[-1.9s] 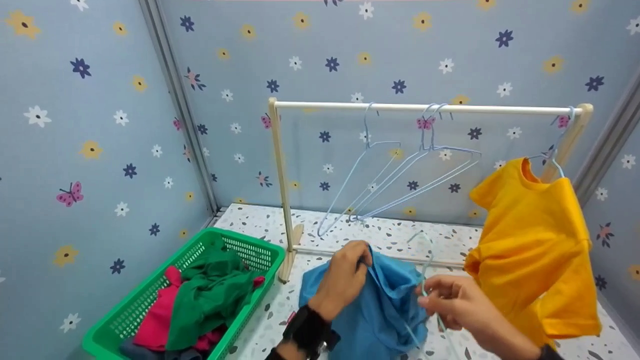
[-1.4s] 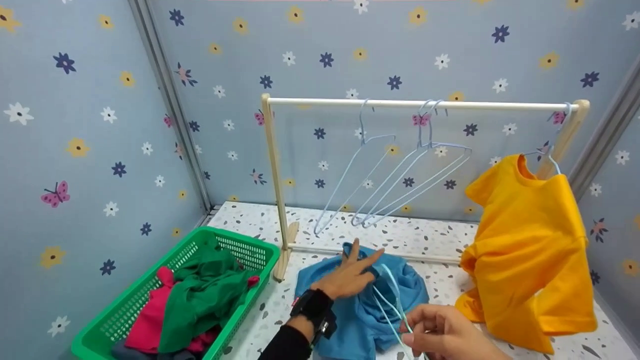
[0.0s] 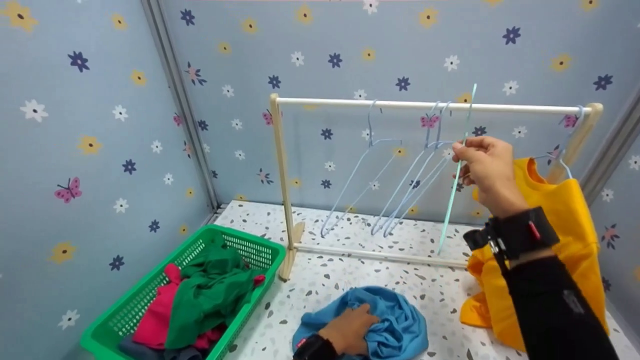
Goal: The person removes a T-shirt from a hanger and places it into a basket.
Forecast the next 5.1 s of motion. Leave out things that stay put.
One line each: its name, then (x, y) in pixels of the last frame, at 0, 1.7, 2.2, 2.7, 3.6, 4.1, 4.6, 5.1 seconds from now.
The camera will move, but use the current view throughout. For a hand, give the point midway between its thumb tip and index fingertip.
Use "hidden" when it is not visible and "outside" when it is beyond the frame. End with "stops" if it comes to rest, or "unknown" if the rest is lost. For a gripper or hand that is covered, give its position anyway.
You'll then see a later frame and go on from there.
blue T-shirt: (375, 322) (219, 285) (223, 284) (207, 291) stops
mint green hanger: (455, 188) (422, 183) stops
yellow T-shirt: (540, 245) (540, 245) (518, 248) (507, 250) (463, 266) (451, 287) (450, 259) (445, 268)
light blue wire hanger: (561, 162) hidden hidden (528, 158) (453, 182) (447, 206) (469, 219) (468, 228)
left hand: (371, 335) (207, 299) (210, 303) (229, 272) (398, 245) (443, 239) (453, 308) (438, 323)
right hand: (448, 142) (497, 104) unknown

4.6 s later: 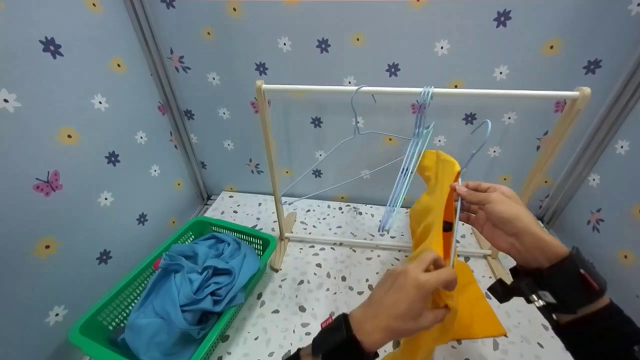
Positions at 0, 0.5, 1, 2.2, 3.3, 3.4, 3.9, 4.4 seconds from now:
yellow T-shirt: (438, 245) (435, 254) (433, 267) (422, 303) (435, 313) (432, 313) (428, 321) (422, 325)
light blue wire hanger: (458, 205) (458, 213) (463, 250) (507, 294) (518, 254) (513, 212) (499, 182) (485, 167)
left hand: (442, 294) (428, 308) (414, 302) (411, 273) (404, 315) (400, 325) (407, 332) (406, 337)
right hand: (445, 182) (448, 195) (444, 211) (493, 321) (534, 232) (535, 200) (499, 158) (479, 135)

